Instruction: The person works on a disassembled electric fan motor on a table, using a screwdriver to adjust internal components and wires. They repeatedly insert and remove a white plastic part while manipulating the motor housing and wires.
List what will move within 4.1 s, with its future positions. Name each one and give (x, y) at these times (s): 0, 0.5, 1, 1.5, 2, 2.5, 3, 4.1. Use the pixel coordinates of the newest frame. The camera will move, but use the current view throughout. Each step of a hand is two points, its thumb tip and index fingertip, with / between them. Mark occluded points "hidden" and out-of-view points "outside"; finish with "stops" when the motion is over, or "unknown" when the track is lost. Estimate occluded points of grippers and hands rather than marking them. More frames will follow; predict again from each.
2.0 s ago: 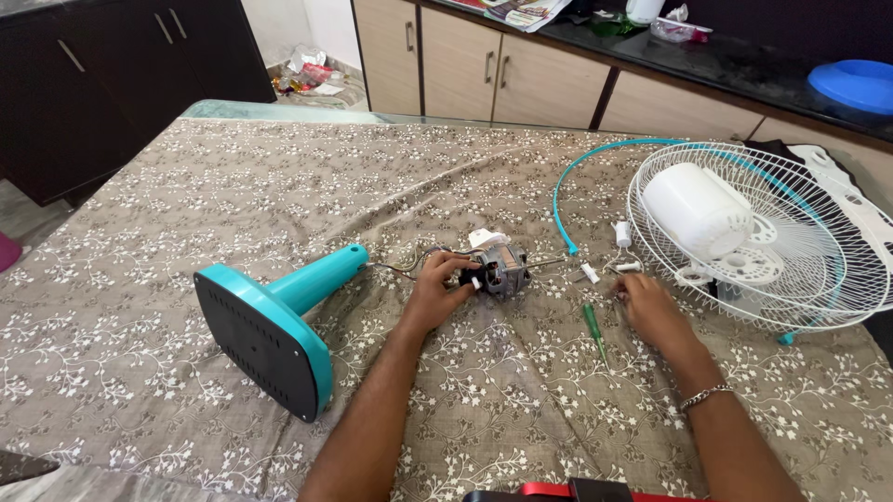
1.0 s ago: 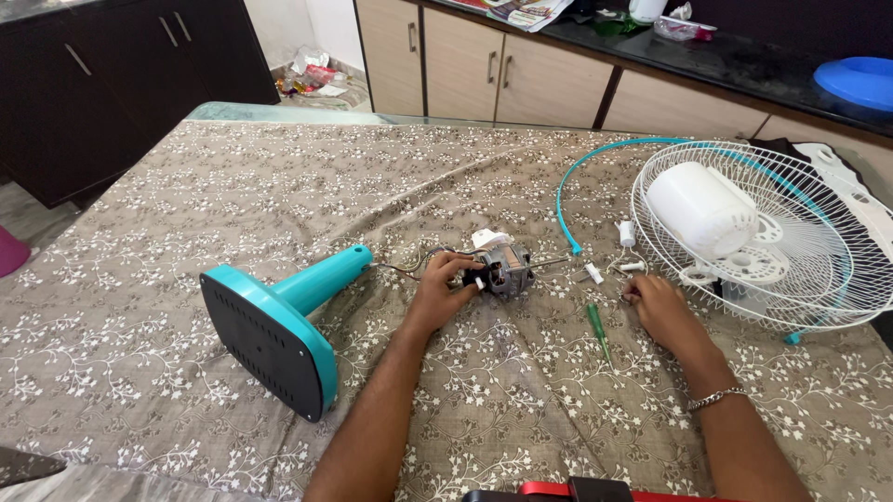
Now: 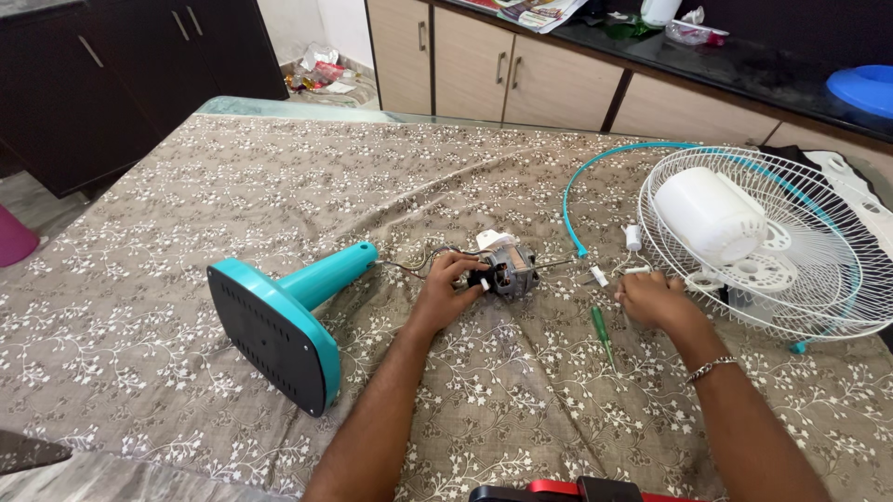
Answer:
right hand: (623, 295)/(626, 302) (582, 273)/(586, 274) (627, 291)/(619, 287) (623, 306)/(626, 305) (629, 306)/(628, 305) (628, 305)/(631, 299) (621, 302)/(621, 297) (627, 286)/(629, 288)

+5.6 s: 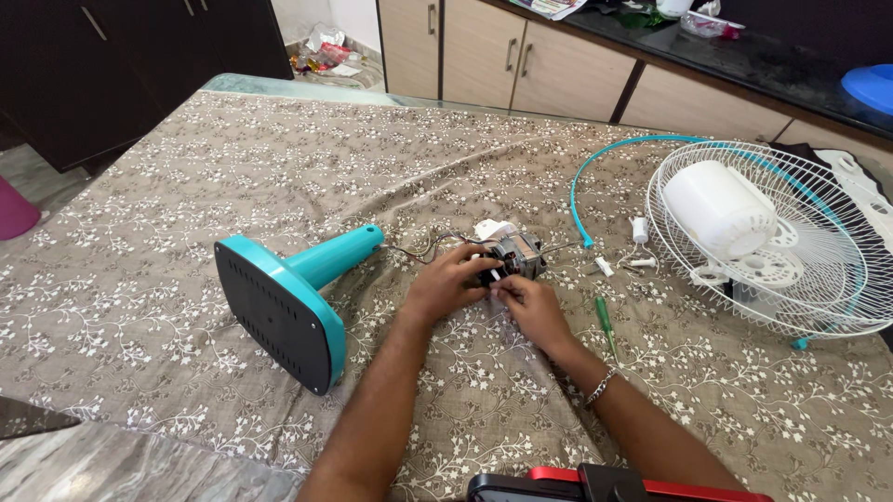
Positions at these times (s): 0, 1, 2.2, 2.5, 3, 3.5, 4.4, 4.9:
green screwdriver: (606, 322) (606, 322) (507, 326) (520, 308) (528, 297) (532, 297) (525, 294) (531, 291)
left hand: (485, 294)/(497, 264) (488, 296)/(497, 265) (490, 292)/(496, 263) (487, 294)/(498, 262) (488, 287)/(496, 254) (499, 281)/(489, 245) (510, 296)/(502, 256) (510, 296)/(503, 256)
right hand: (499, 293)/(495, 288) (497, 295)/(518, 299) (503, 332)/(517, 330) (513, 320)/(523, 306) (529, 309)/(538, 291) (533, 306)/(539, 292) (518, 304)/(533, 285) (523, 300)/(539, 281)

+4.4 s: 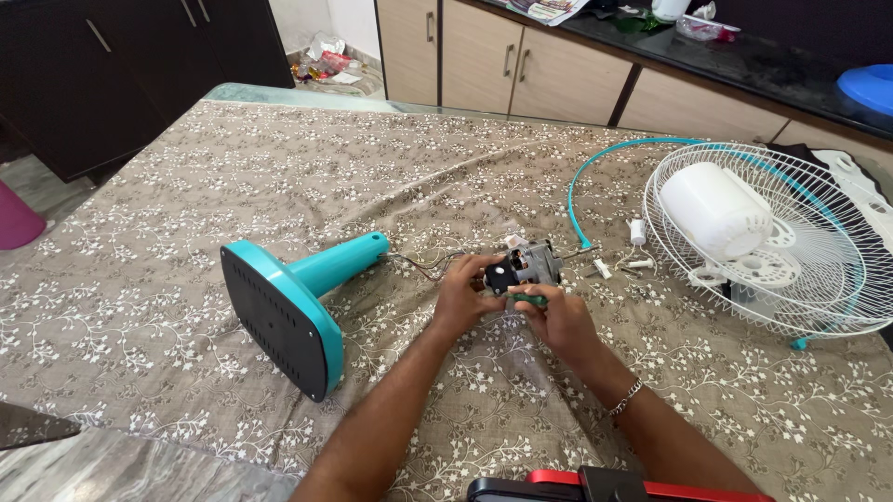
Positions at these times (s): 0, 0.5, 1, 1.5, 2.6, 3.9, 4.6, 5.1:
metal fan motor: (529, 266) (529, 264) (528, 265) (530, 263) (522, 252) stops
right hand: (518, 307)/(532, 287) (522, 302)/(538, 283) (524, 300)/(537, 282) (521, 302)/(535, 283) (494, 287)/(493, 275) stops

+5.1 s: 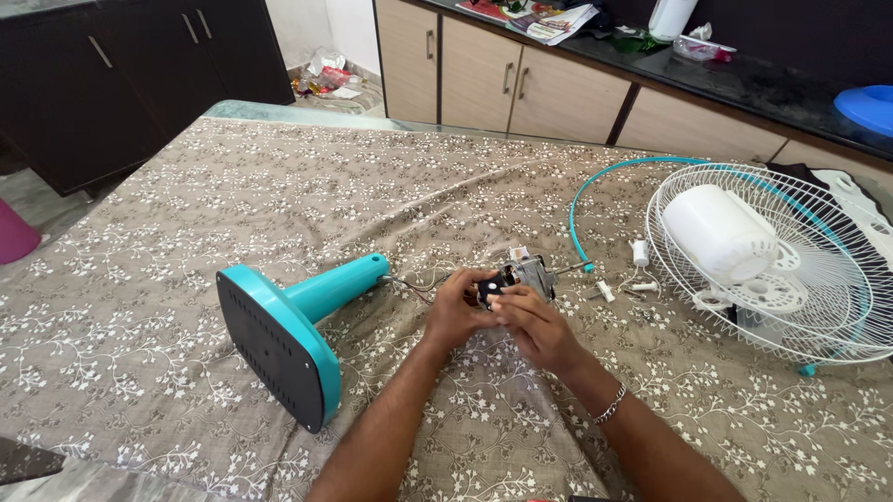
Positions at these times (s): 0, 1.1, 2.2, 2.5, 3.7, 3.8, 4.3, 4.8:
metal fan motor: (523, 279) (520, 280) (520, 281) (518, 280) (525, 293) (526, 293) stops
green screwdriver: hidden hidden hidden (507, 311) (522, 330) stops
left hand: (505, 318)/(492, 278) (502, 314)/(491, 276) (505, 320)/(492, 279) (503, 318)/(489, 278) (506, 328)/(503, 284) (507, 327)/(505, 285) (509, 336)/(509, 292) (512, 332)/(511, 292)
right hand: (497, 324)/(493, 311) (505, 318)/(501, 308) (495, 324)/(501, 314) (507, 321)/(511, 302) (529, 343)/(546, 336) (530, 343)/(547, 339) (524, 345)/(541, 349) (543, 338)/(533, 348)

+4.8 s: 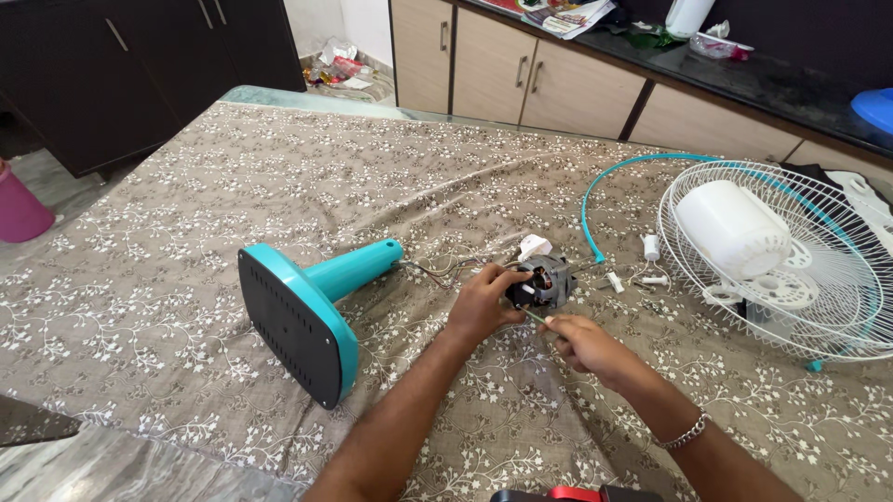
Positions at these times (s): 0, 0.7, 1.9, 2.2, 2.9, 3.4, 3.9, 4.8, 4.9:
green screwdriver: (537, 318) (543, 320) (547, 331) (552, 336) (566, 347) (595, 307) (614, 323) (621, 347) (621, 347)
right hand: (555, 322)/(544, 332) (548, 328)/(553, 326) (546, 322)/(539, 331) (540, 325)/(537, 336) (538, 315)/(537, 324) (597, 311)/(594, 317) (611, 328)/(627, 327) (658, 306)/(655, 296) (655, 309)/(655, 297)

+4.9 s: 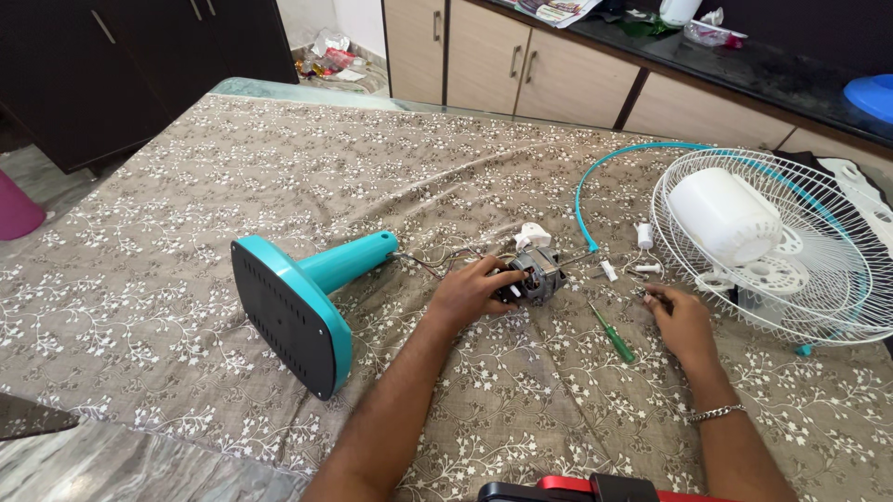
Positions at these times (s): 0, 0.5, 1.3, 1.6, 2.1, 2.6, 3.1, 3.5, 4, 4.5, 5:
left hand: (515, 310)/(522, 276) (514, 310)/(523, 269) (513, 310)/(515, 268) (512, 310)/(515, 268) (512, 317)/(519, 276) (477, 269)/(474, 243) (473, 259)/(463, 243) (453, 500)/(451, 501) outside outside (378, 385)/(371, 343)
right hand: (647, 299)/(647, 287) (655, 305)/(645, 292) (655, 301)/(647, 291) (641, 301)/(639, 295) (656, 291)/(654, 284) (621, 277)/(628, 271) (503, 289)/(539, 245) (522, 308)/(527, 243) (532, 300)/(541, 240) (522, 295)/(559, 242) (525, 291)/(553, 238)

